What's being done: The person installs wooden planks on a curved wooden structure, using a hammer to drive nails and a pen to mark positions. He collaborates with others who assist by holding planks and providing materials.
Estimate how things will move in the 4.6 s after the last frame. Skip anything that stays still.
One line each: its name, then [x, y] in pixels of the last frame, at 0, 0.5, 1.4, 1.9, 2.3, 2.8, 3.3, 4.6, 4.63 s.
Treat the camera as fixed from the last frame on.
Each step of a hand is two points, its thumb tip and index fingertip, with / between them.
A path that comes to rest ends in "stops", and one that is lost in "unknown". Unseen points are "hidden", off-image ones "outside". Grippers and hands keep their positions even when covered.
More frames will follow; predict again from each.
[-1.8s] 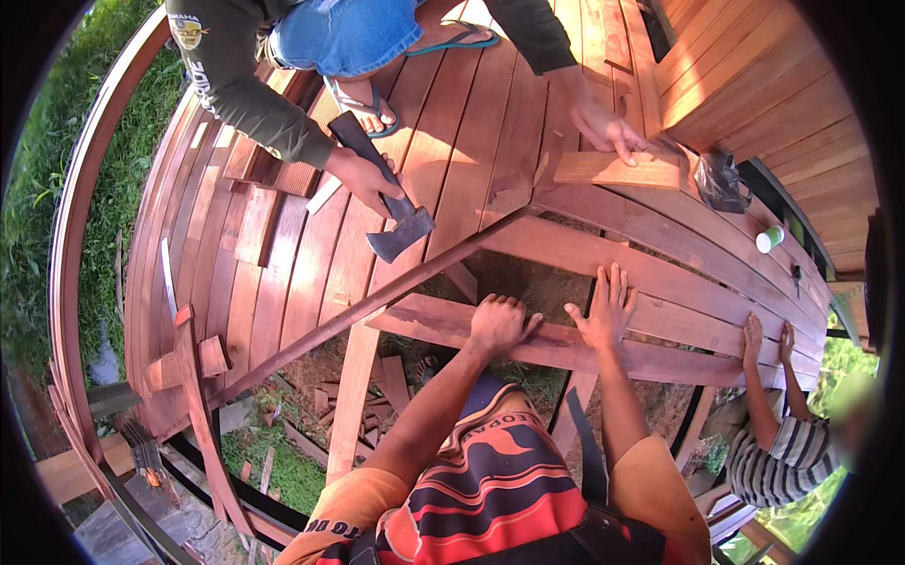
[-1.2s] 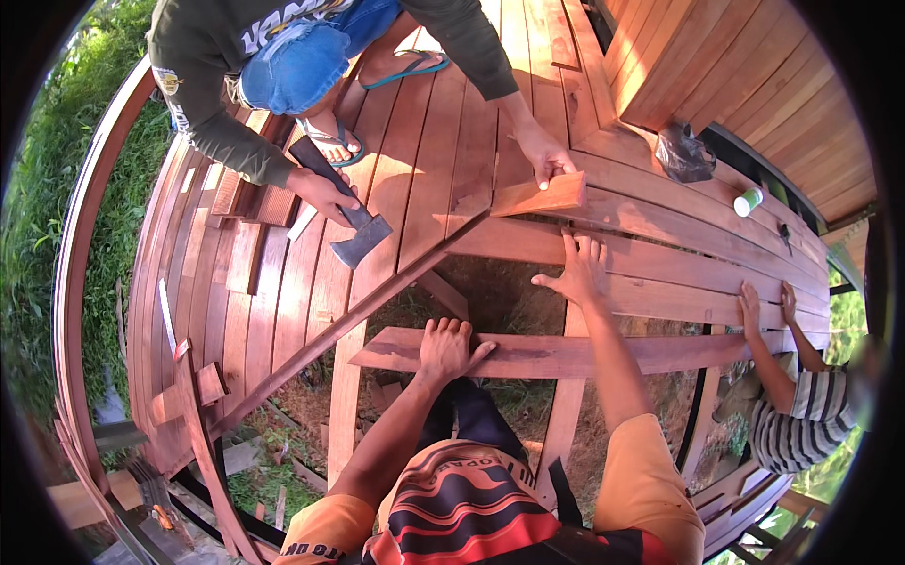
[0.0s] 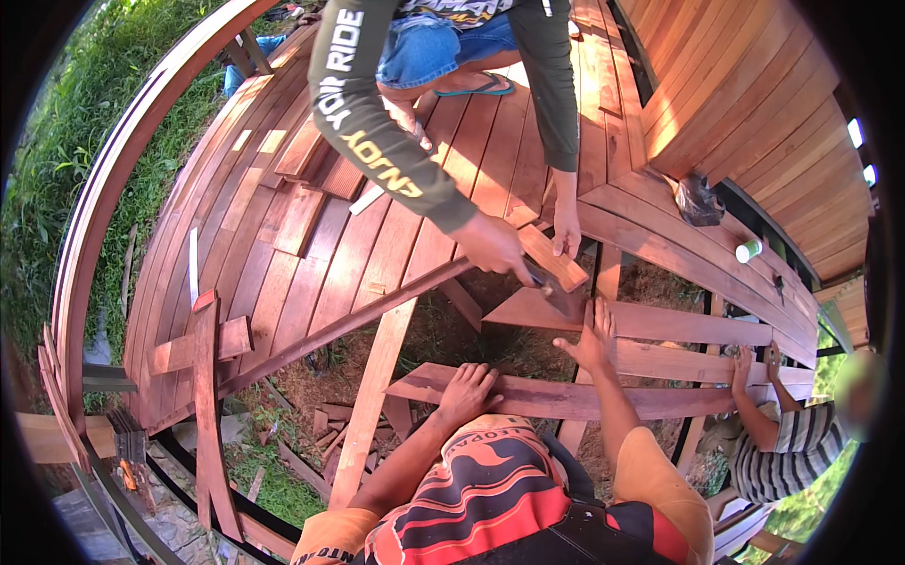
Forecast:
axe with black handle: [552, 291] [552, 291] [612, 323] [634, 369] [584, 336] [586, 314] [574, 299] [574, 313] [574, 313]
short wooden block: [552, 258] [552, 258] [542, 257] [537, 255] [539, 273] [540, 267] [541, 270] [534, 277] [534, 277]
left hand: [500, 397]/[493, 373] [388, 433]/[353, 413] [385, 384]/[366, 359] [546, 305]/[572, 272] [546, 306]/[565, 291] [553, 300]/[568, 280] [552, 302]/[570, 283] [544, 311]/[563, 293] [545, 311]/[563, 293]
right hand: [555, 340]/[591, 303] [496, 442]/[517, 415] [610, 289]/[603, 280] [624, 369]/[618, 366] [559, 361]/[561, 357] [552, 340]/[549, 341] [540, 324]/[541, 328] [547, 342]/[542, 341] [547, 342]/[542, 341]

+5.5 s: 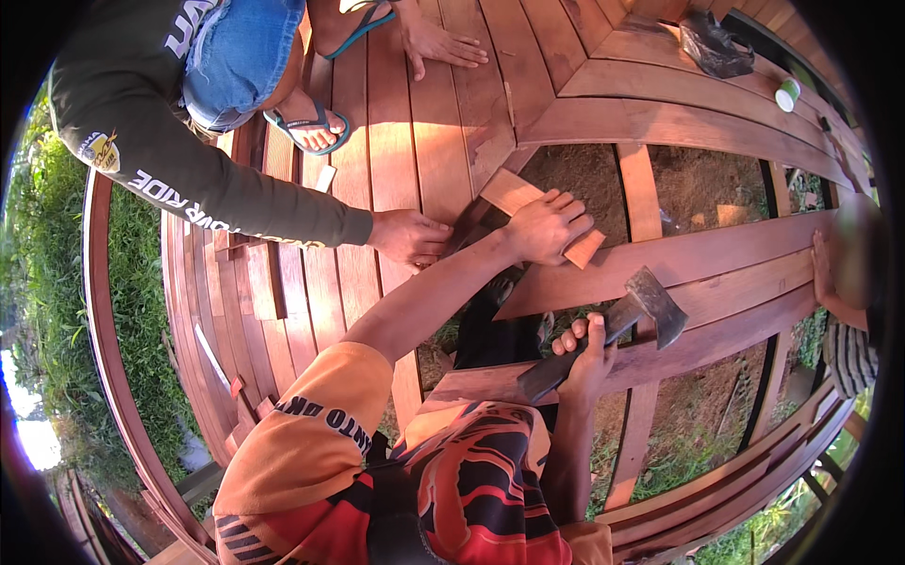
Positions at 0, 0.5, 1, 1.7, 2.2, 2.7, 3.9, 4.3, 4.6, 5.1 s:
axe with black handle: [614, 322] [585, 305] [745, 407] [586, 305] [742, 409] [622, 331] [614, 325] [619, 326] [595, 327] [667, 366]
short wooden block: [543, 219] [542, 213] [540, 217] [545, 215] [540, 217] [545, 217] [540, 217] [545, 216] [546, 231] [517, 381]
left hand: [573, 254]/[584, 226] [569, 250]/[585, 215] [571, 250]/[584, 220] [577, 255]/[586, 220] [568, 252]/[584, 219] [573, 249]/[582, 221] [571, 251]/[583, 223] [578, 251]/[585, 224] [577, 265]/[587, 233] [561, 403]/[562, 361]
right hand: [596, 314]/[589, 317] [567, 302]/[558, 305] [749, 377]/[736, 371] [571, 303]/[562, 309] [752, 385]/[741, 378] [606, 318]/[597, 324] [594, 314]/[584, 325] [609, 315]/[597, 319] [581, 324]/[571, 329] [650, 362]/[644, 368]

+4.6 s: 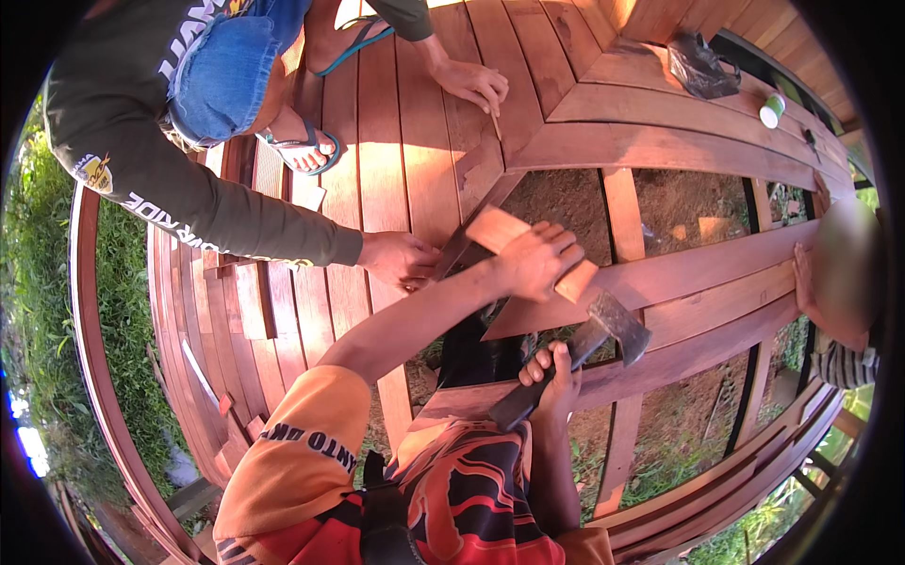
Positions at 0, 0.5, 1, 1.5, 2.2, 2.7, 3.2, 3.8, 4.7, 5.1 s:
axe with black handle: [580, 347] [650, 383] [645, 357] [612, 355] [556, 151] [551, 145] [553, 157] [593, 353] [568, 325] [690, 415]
short wooden block: [533, 256] [505, 400] [533, 349] [537, 242] [539, 243] [539, 244] [535, 247] [532, 238] stops
left hand: [562, 288]/[573, 258] [548, 420]/[548, 381] [572, 372]/[578, 336] [572, 267]/[580, 243] [575, 273]/[583, 242] [574, 271]/[589, 244] [569, 280]/[582, 246] [562, 272]/[572, 246] [553, 267]/[570, 239] [555, 269]/[571, 242]
right hand: [566, 345]/[557, 350] [633, 379]/[627, 385] [630, 359]/[627, 358] [593, 362]/[599, 346] [553, 178]/[567, 155] [554, 169]/[564, 159] [553, 187]/[567, 182] [575, 354]/[582, 348] [560, 324]/[563, 324] [683, 383]/[676, 375]

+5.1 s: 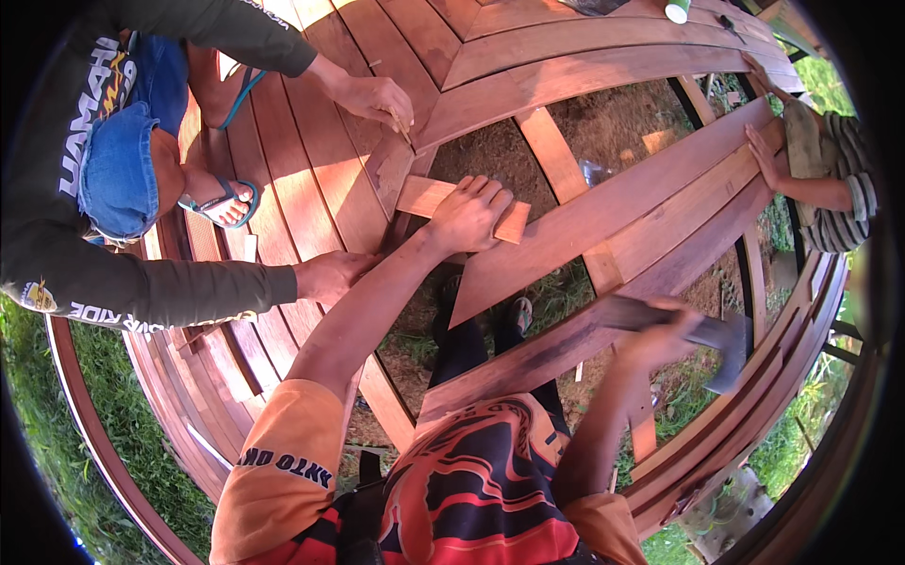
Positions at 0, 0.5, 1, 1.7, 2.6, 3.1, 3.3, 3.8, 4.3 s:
axe with black handle: [693, 331] [560, 291] [526, 284] [561, 291] [637, 317] [629, 296] [608, 302] [575, 307] [577, 316]
short wooden block: [464, 209] [458, 211] [463, 209] [461, 207] [516, 329] [417, 364] [388, 406] [303, 384] [301, 392]
left hand: [499, 232]/[504, 200] [497, 225]/[502, 204] [490, 226]/[500, 198] [497, 224]/[499, 200] [581, 349]/[570, 305] [484, 349]/[454, 311] [442, 371]/[399, 343] [360, 356]/[316, 333] [357, 367]/[319, 343]
right hand: [673, 301]/[663, 294] [542, 291]/[545, 288] [509, 286]/[513, 284] [535, 289]/[534, 289] [623, 313]/[621, 314] [607, 310]/[612, 301] [595, 325]/[599, 311] [563, 334]/[568, 322] [561, 339]/[567, 325]

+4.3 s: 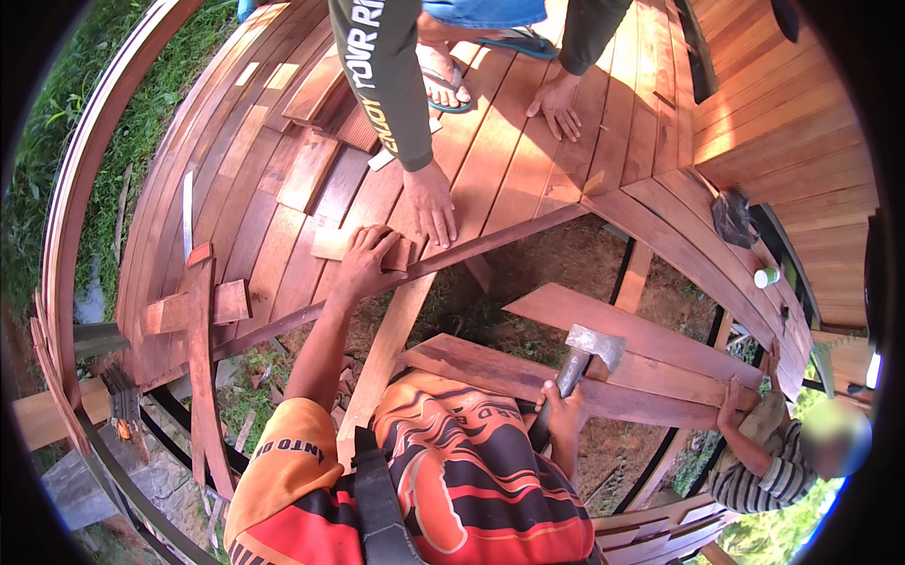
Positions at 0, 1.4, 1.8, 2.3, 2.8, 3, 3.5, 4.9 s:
axe with black handle: [568, 376] [577, 368] [577, 354] [602, 327] [588, 355] [589, 352] [597, 352] [552, 381]
short wooden block: [362, 249] [360, 247] [360, 247] [360, 247] [360, 247] [360, 247] [360, 247] [410, 290]
left hand: [401, 274]/[398, 233] [375, 291]/[356, 266] [377, 312]/[363, 285] [468, 245]/[465, 232] [463, 261]/[463, 253] [470, 261]/[469, 255] [462, 275]/[460, 268] [403, 302]/[408, 264]
right hand: [548, 381]/[555, 377] [558, 369]/[562, 371] [559, 353]/[566, 355] [580, 335]/[588, 335] [570, 365]/[579, 364] [571, 365]/[579, 365] [581, 366]/[588, 364] [534, 382]/[539, 384]

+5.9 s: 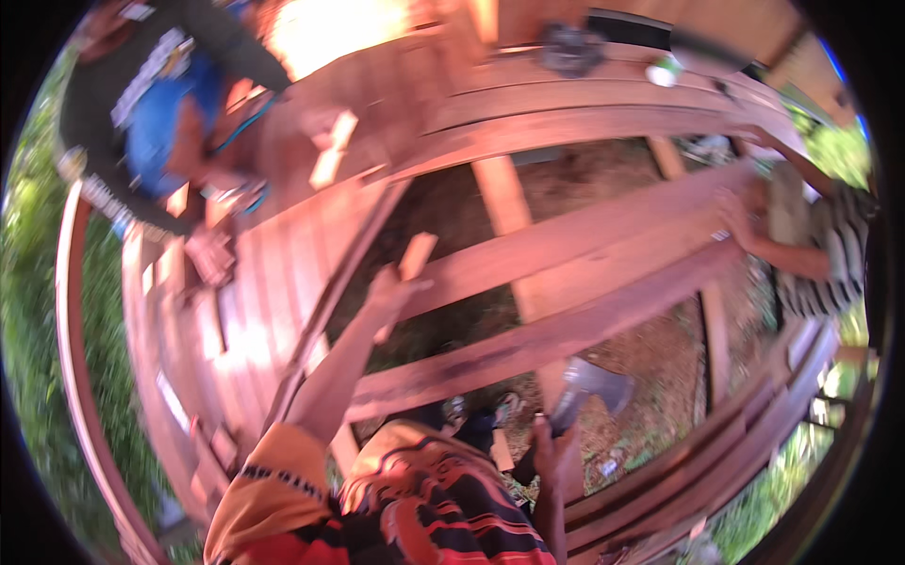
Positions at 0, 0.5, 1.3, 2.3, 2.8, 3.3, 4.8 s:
axe with black handle: [571, 407] [559, 402] [574, 407] [539, 385] [564, 375] [602, 411] [444, 358]
short wooden block: [404, 282] [409, 274] [380, 369] [387, 369] [443, 350] [557, 334] [393, 283]
dark reddish mitred plank: [559, 336] [559, 336] [545, 337] [593, 315] [609, 311] [641, 298] [668, 268]
pinkish mitred plank: [566, 237] [583, 222] [700, 166] stops
left hand: [426, 284]/[401, 273] [424, 288]/[397, 270] [399, 387]/[373, 364] [405, 386]/[382, 360] [463, 365]/[437, 339] [580, 350]/[558, 314] [402, 295]/[408, 273]
right hand: [537, 420]/[546, 411] [538, 408]/[549, 405] [547, 419]/[558, 410] [511, 394]/[526, 396] [537, 386]/[550, 385] [575, 419]/[588, 411] [429, 353]/[434, 355]

